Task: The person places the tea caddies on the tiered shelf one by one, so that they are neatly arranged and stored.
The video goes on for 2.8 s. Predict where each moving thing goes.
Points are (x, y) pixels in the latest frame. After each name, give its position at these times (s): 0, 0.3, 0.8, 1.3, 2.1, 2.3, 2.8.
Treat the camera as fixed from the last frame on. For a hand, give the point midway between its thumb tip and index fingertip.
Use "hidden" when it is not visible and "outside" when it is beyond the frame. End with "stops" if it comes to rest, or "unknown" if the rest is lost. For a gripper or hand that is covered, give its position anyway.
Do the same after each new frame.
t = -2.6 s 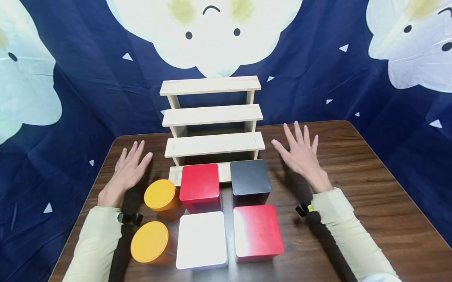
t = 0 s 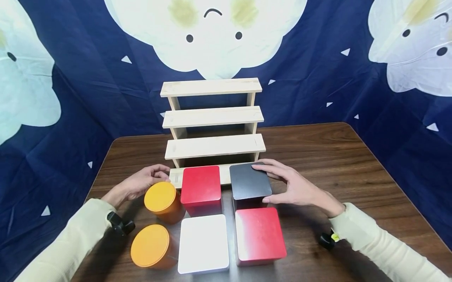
black square tea caddy: (251, 186) (253, 183) (259, 177) (260, 164) (251, 131) (245, 122) (228, 97)
right hand: (253, 184) (256, 180) (264, 170) (267, 153) (258, 115) (251, 102) (234, 75)

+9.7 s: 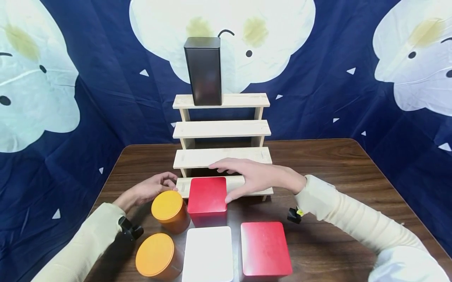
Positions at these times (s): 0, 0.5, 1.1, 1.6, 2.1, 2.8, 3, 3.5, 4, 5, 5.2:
red square tea caddy: (208, 201) (208, 201) (208, 201) (209, 203) (213, 197) (223, 181) (226, 176) (233, 163) (241, 141) (246, 100) (244, 94)
right hand: (211, 184) (210, 196) (207, 196) (207, 197) (213, 187) (226, 167) (229, 161) (238, 145) (248, 119) (253, 75) (250, 69)

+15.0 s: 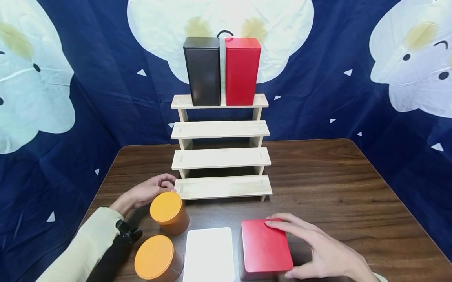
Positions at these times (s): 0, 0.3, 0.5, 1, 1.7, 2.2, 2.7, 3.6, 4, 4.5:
red square tea caddy: (266, 249) (267, 248) (267, 248) (268, 234) (269, 215) (266, 205) (259, 194) (238, 163) (227, 150) (213, 137)
right hand: (271, 250) (274, 247) (275, 245) (276, 231) (277, 212) (273, 201) (266, 190) (245, 156) (234, 140) (221, 125)

